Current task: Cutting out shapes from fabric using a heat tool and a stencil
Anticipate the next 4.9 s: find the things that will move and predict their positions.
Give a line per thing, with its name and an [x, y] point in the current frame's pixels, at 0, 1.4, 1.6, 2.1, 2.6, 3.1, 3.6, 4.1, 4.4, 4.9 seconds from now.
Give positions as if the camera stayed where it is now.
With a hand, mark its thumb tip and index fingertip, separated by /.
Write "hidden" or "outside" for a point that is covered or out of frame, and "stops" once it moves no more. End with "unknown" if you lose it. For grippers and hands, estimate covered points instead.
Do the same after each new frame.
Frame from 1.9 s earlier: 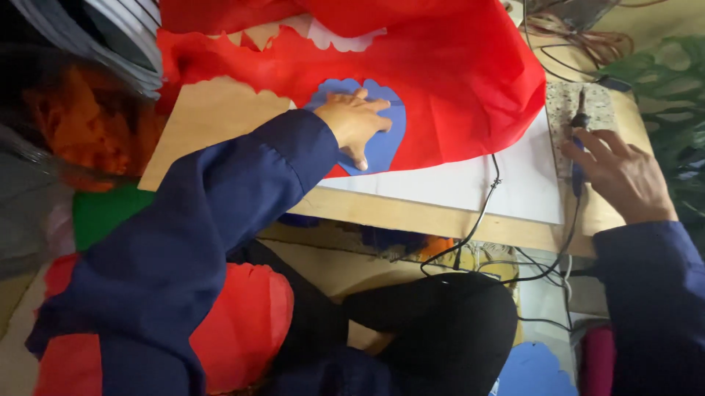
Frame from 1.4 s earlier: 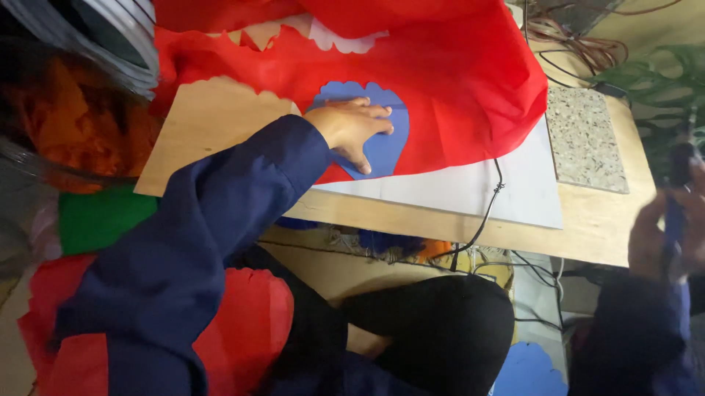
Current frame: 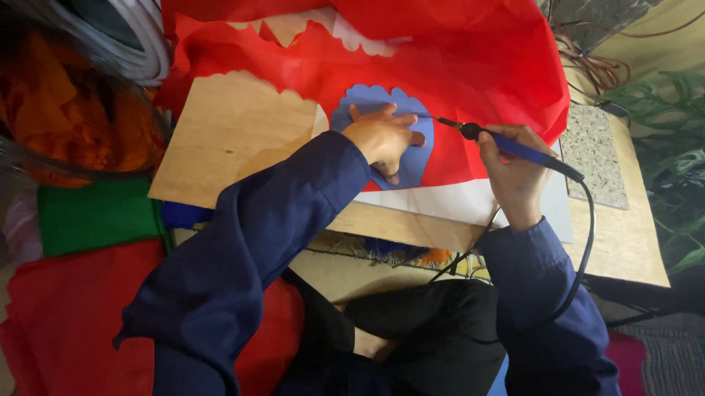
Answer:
blue-handled soldering iron: [507, 144] [489, 162] [486, 166] [478, 178] [475, 193] [472, 208] [467, 219] [471, 228] [531, 195] [481, 195]
left hand: [394, 185]/[418, 145] [397, 182]/[421, 147] [399, 185]/[422, 150] [403, 181]/[422, 150] [401, 181]/[419, 152] [400, 181]/[419, 149] [402, 178]/[422, 147] [404, 178]/[421, 147] [399, 180]/[419, 152] [411, 184]/[425, 148]
right hand: [484, 134]/[492, 130] [459, 147]/[469, 145] [460, 150]/[468, 149] [455, 162]/[465, 159] [448, 177]/[459, 173] [445, 189]/[453, 187] [437, 201]/[447, 197] [438, 212]/[447, 210] [506, 191]/[526, 168] [465, 196]/[457, 187]

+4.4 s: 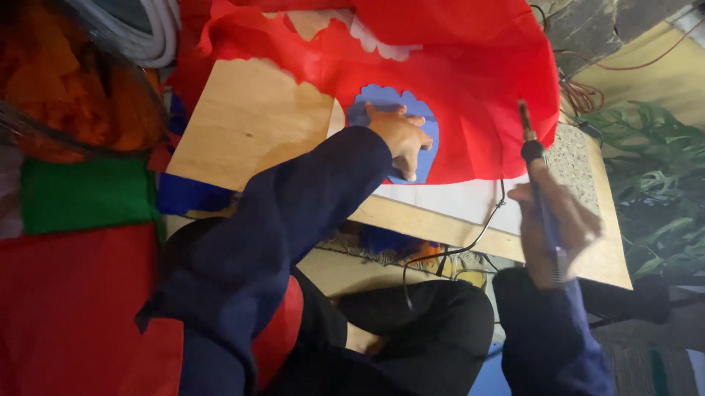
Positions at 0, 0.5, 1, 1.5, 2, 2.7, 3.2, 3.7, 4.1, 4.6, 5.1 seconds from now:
blue-handled soldering iron: [542, 192] [485, 194] [492, 198] [522, 165] [510, 162] [501, 163] [498, 175] [490, 187] [493, 197] [548, 218] [479, 182]
left hand: [407, 179]/[425, 155] [418, 183]/[431, 151] [418, 183]/[431, 154] [418, 182]/[430, 152] [417, 182]/[428, 150] [414, 183]/[429, 150] [414, 180]/[432, 153] [415, 179]/[428, 153] [414, 176]/[428, 153] [416, 182]/[427, 156] [420, 183]/[433, 150]
right hand: [516, 190]/[536, 170] [472, 195]/[464, 188] [472, 205]/[474, 186] [501, 152]/[507, 150] [491, 146]/[495, 146] [481, 146]/[486, 150] [478, 158]/[479, 162] [467, 169]/[469, 177] [465, 178]/[469, 187] [516, 210]/[550, 185] [470, 186]/[465, 179]

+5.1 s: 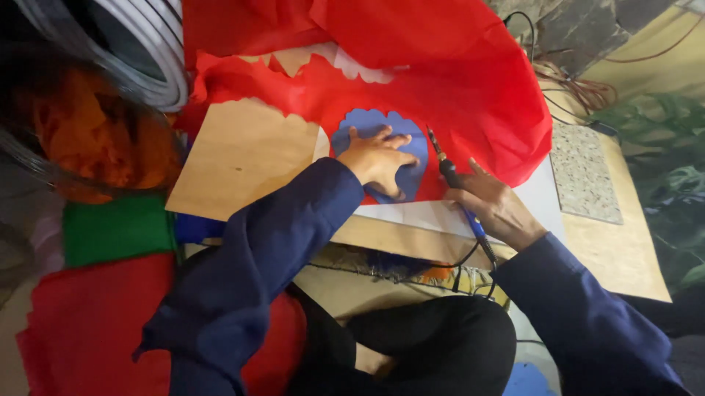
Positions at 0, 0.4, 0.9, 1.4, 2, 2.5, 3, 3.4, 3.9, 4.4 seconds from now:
blue-handled soldering iron: [459, 196] [477, 192] [490, 191] [516, 108] [488, 104] [484, 105] [484, 103] [486, 105] [491, 113] [494, 123]
large red fabric sheet with cutouts: [414, 82] [416, 88] [414, 71] [407, 66] stops
left hand: [403, 200]/[416, 166] [401, 200]/[416, 169] [399, 200]/[415, 165] [399, 202]/[414, 153] stops
right hand: [450, 201]/[446, 194] [462, 198]/[459, 193] [487, 205]/[471, 191] [488, 107]/[487, 99] [456, 99]/[462, 101] [454, 101]/[458, 101] [453, 100]/[458, 100] [457, 102]/[462, 102] [457, 108]/[465, 108] [464, 117]/[469, 116]

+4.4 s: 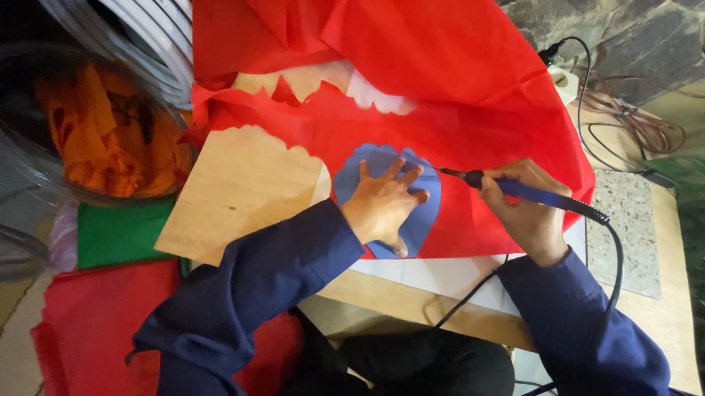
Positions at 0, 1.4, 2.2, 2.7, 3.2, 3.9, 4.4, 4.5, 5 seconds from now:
blue-handled soldering iron: [519, 189] [516, 235] [469, 206] [471, 184] [494, 184] [486, 180] [477, 176] [475, 174] [468, 168]
large red fabric sheet with cutouts: [426, 108] [426, 108] [426, 104] [424, 102] [410, 106] stops
right hand: [484, 176]/[490, 176] [482, 223]/[487, 216] [462, 213]/[451, 200] [463, 194]/[452, 184] [462, 170]/[468, 164] [456, 166]/[461, 168] [449, 160]/[451, 163] [447, 158]/[448, 162] [436, 156]/[441, 158]

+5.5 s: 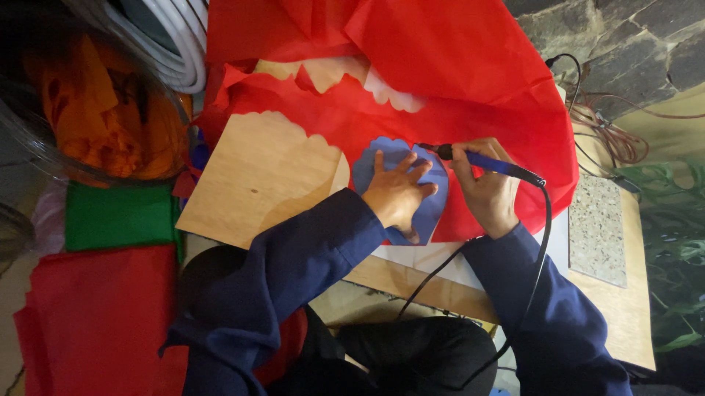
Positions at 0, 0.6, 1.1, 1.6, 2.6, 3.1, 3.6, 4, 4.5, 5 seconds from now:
left hand: [410, 240]/[434, 189] [410, 238]/[432, 191] [414, 242]/[432, 190] [414, 240]/[431, 191] [414, 239]/[427, 187] [413, 242]/[420, 180] [412, 244]/[422, 183] [411, 242]/[418, 180] [414, 240]/[415, 177] [413, 241]/[415, 174]

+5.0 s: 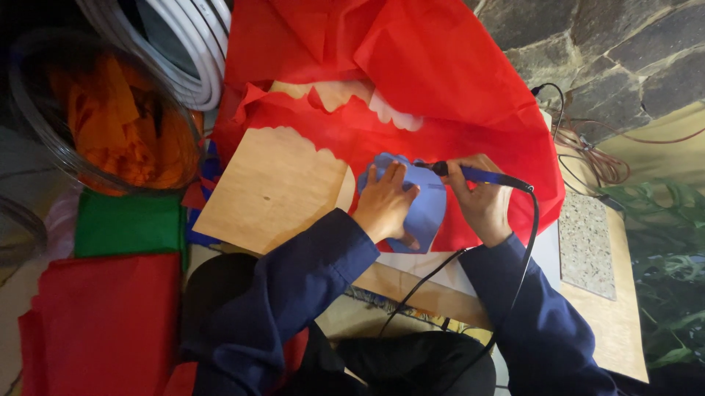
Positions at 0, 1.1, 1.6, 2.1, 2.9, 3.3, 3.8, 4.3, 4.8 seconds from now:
blue-handled soldering iron: [473, 174] [459, 160] [454, 158] [453, 159] [469, 165] [472, 169] [466, 167] [452, 159] [453, 156]
right hand: [447, 162]/[450, 173] [434, 149]/[438, 159] [428, 148]/[433, 154] [428, 148]/[430, 156] [443, 153]/[445, 160] [446, 158]/[450, 166] [441, 157]/[446, 164] [428, 149]/[432, 157] [432, 146]/[437, 149]

